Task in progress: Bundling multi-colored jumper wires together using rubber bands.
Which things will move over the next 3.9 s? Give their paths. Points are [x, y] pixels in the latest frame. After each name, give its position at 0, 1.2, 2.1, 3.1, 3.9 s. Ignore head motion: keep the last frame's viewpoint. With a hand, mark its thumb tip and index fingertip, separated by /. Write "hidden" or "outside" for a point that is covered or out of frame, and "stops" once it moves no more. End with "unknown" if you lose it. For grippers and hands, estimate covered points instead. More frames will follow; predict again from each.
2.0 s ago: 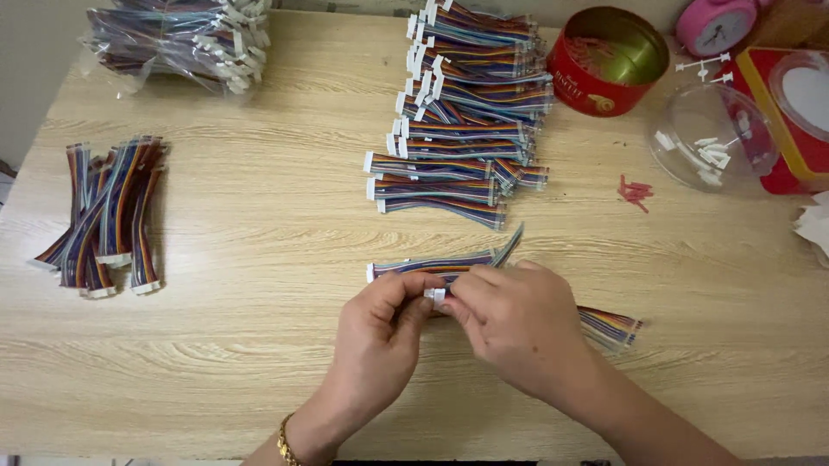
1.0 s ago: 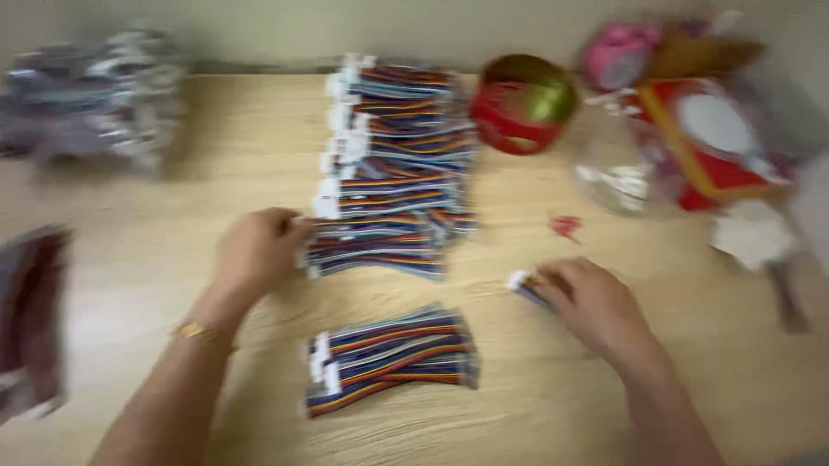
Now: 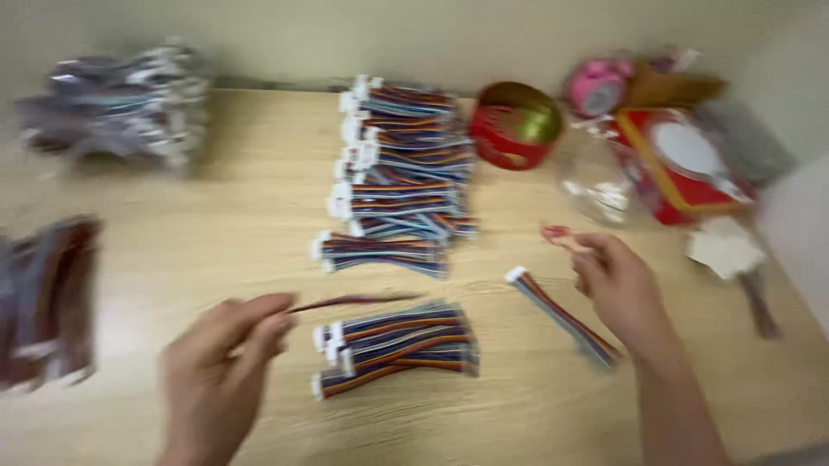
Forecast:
rainbow ribbon cable with white connector: [347, 300] [427, 342] [468, 359] [451, 331] [415, 321]
left hand: [282, 317]/[285, 298] [357, 340]/[368, 320] [384, 351]/[380, 328] [372, 330]/[371, 304] [359, 322]/[343, 296]
right hand: [579, 252]/[576, 245] [374, 367]/[354, 311] [398, 372]/[382, 335] [390, 344]/[379, 318] [371, 343]/[352, 306]

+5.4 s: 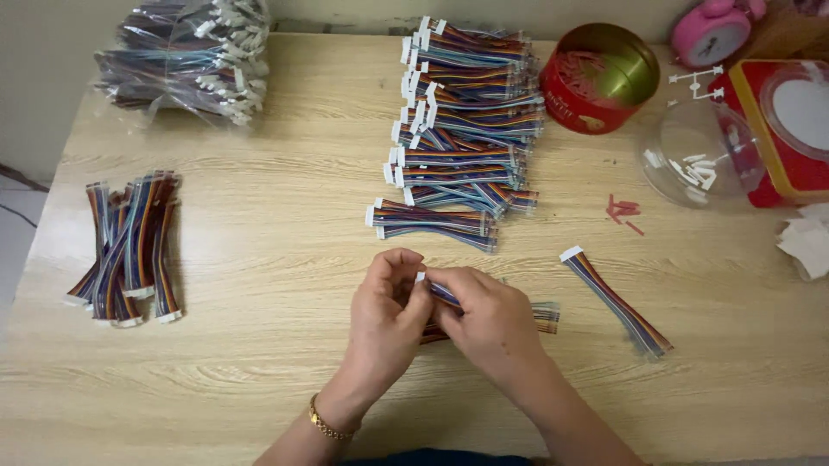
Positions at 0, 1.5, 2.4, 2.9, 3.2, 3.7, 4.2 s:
rainbow ribbon cable with white connector: [615, 302] [619, 295] [539, 324] [536, 323] [532, 328] [536, 326] [530, 331]
rainbow ribbon cable with white connector: [487, 304] [460, 290] [488, 288] [475, 296] stops
small red plastic clip: hidden [406, 273] [428, 294] [441, 307] [442, 312] stops
left hand: [426, 281]/[421, 260] [399, 272]/[402, 264] [426, 301]/[433, 289] [435, 316]/[441, 306] stops
right hand: [435, 305]/[432, 272] [573, 272]/[600, 256] [447, 303]/[474, 310] [452, 315]/[474, 320] [450, 320]/[470, 324] stops

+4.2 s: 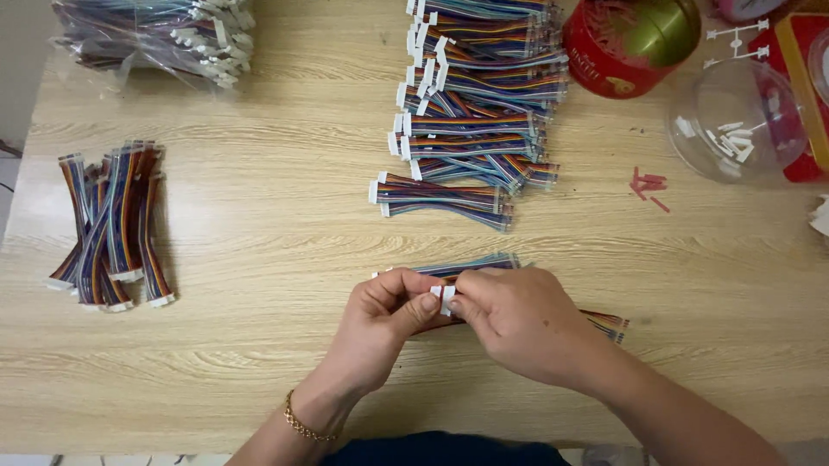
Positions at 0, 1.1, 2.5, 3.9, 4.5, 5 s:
rainbow ribbon cable with white connector: [538, 312] [543, 304] [546, 293] [607, 291] stops
rainbow ribbon cable with white connector: [479, 280] [480, 277] [487, 266] [463, 320] stops
rainbow ribbon cable with white connector: [446, 211] [446, 211] [446, 211] [412, 205] [438, 226] [450, 242]
small red plastic clip: [659, 205] [659, 205] [659, 205] [658, 199] [662, 196] [459, 282]
left hand: [433, 297]/[443, 292] [435, 294]/[445, 287] [423, 268]/[434, 260] [364, 203]/[353, 198] [378, 228]/[373, 218] [392, 241]/[401, 231]
right hand: [453, 304]/[475, 306] [456, 305]/[476, 306] [453, 287]/[473, 290] [653, 208]/[672, 197] [668, 195]/[662, 200] [485, 281]/[479, 274]

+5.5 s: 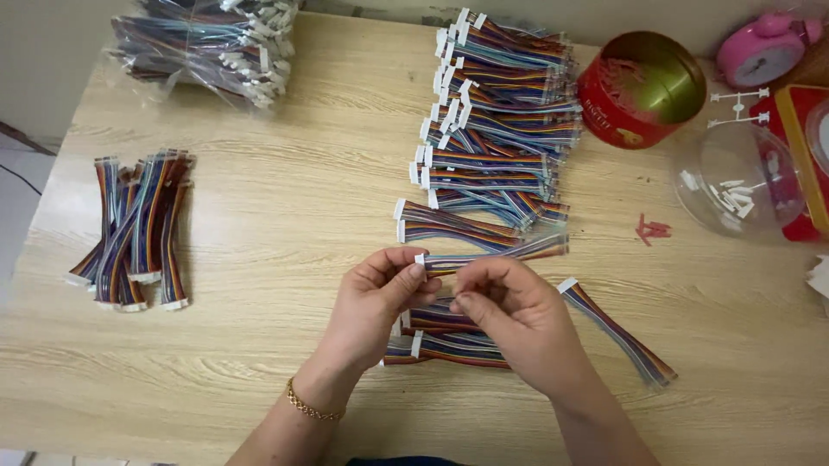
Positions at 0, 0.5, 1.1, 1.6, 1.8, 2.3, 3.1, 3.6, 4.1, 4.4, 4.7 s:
rainbow ribbon cable with white connector: [617, 331] [617, 331] [617, 331] [617, 331] [617, 331] [617, 331] [617, 331] [613, 328] [619, 347] [555, 337] [556, 323]
rainbow ribbon cable with white connector: [492, 255] [513, 268] [508, 292] [525, 287] [529, 286] [519, 294] [513, 295] [471, 260] [489, 265] [517, 284] [507, 288]
small red plastic clip: [452, 298] [448, 275] [440, 282] hidden hidden hidden hidden hidden hidden hidden [447, 296]
left hand: [416, 267]/[425, 257] [429, 274]/[433, 260] [434, 279]/[436, 271] [435, 283]/[442, 274] [437, 283]/[444, 270] [446, 286]/[439, 261] [443, 284]/[440, 259] [406, 259]/[406, 247] [420, 263]/[426, 248] [438, 281]/[447, 264] [439, 301]/[450, 284]
right hand: [467, 299]/[463, 282] [452, 292]/[448, 251] [444, 299]/[445, 269] [454, 306]/[451, 278] [456, 307]/[454, 277] [460, 319]/[448, 279] [455, 309]/[449, 273] [587, 288]/[600, 270] [567, 310]/[559, 301] [479, 314]/[497, 317] [461, 307]/[481, 308]

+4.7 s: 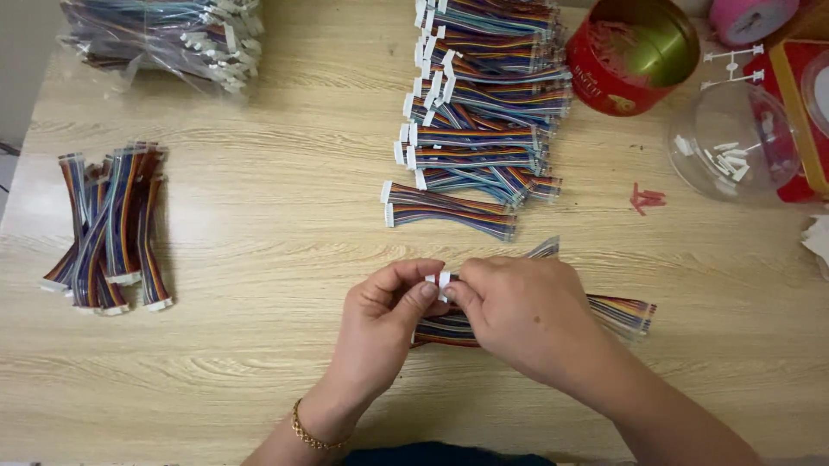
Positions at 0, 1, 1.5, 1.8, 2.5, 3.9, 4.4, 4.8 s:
rainbow ribbon cable with white connector: [549, 302] [561, 309] [552, 307] [550, 307] [566, 302] stops
rainbow ribbon cable with white connector: [499, 269] [503, 278] [481, 272] [481, 274] [492, 272] [510, 275] stops
small red plastic clip: [438, 281] [452, 294] [450, 295] [450, 294] [453, 293] [456, 293] [458, 297] [459, 304]
left hand: [430, 286]/[440, 268] [443, 295]/[452, 280] [442, 298]/[451, 289] [445, 295]/[453, 289] [446, 297]/[455, 288] [446, 293]/[458, 285] [447, 296]/[457, 285] [451, 309]/[463, 300]
right hand: [452, 291]/[472, 291] [471, 303]/[486, 298] [465, 302]/[480, 301] [462, 301]/[479, 302] [470, 305]/[491, 304] [470, 307]/[496, 312] [472, 304]/[488, 311] [473, 316]/[489, 316]

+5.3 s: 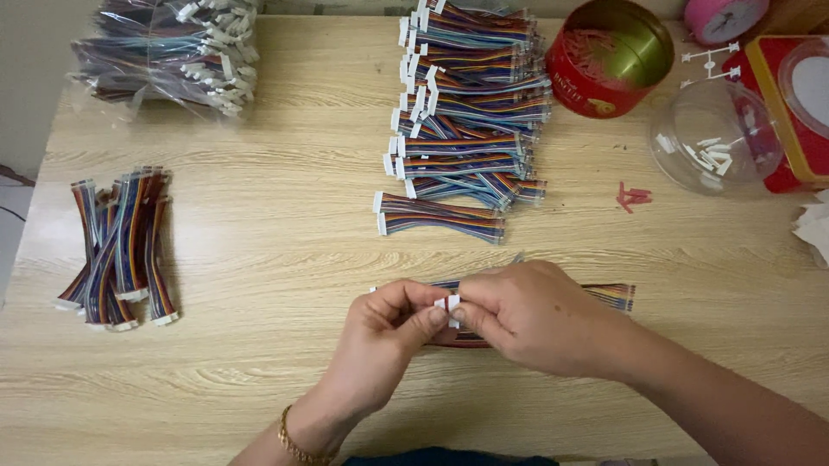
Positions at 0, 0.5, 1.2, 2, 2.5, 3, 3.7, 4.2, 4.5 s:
rainbow ribbon cable with white connector: [543, 302] [550, 296] [522, 292] [524, 297] [533, 292] [531, 305] [526, 295] [586, 300] [576, 280]
rainbow ribbon cable with white connector: [487, 285] [500, 287] [497, 289] [502, 296] [505, 294] [509, 302] [493, 294] [483, 292] [491, 281]
small red plastic clip: [447, 306] [451, 296] [440, 286] [444, 292] [444, 287] [435, 292] [428, 280] [428, 268] [427, 268]
left hand: [440, 310]/[450, 301] [437, 291]/[448, 283] [424, 281]/[442, 273] [430, 286]/[439, 280] [431, 293]/[439, 278] [436, 305]/[440, 279] [424, 288]/[432, 270] [426, 277]/[428, 261] [426, 278]/[429, 262]
right hand: [458, 315]/[474, 315] [458, 302]/[475, 305] [447, 312]/[437, 271] [450, 315]/[437, 280] [453, 312]/[439, 277] [451, 326]/[432, 285] [441, 314]/[442, 265] [477, 321]/[512, 304] [502, 266]/[503, 248]

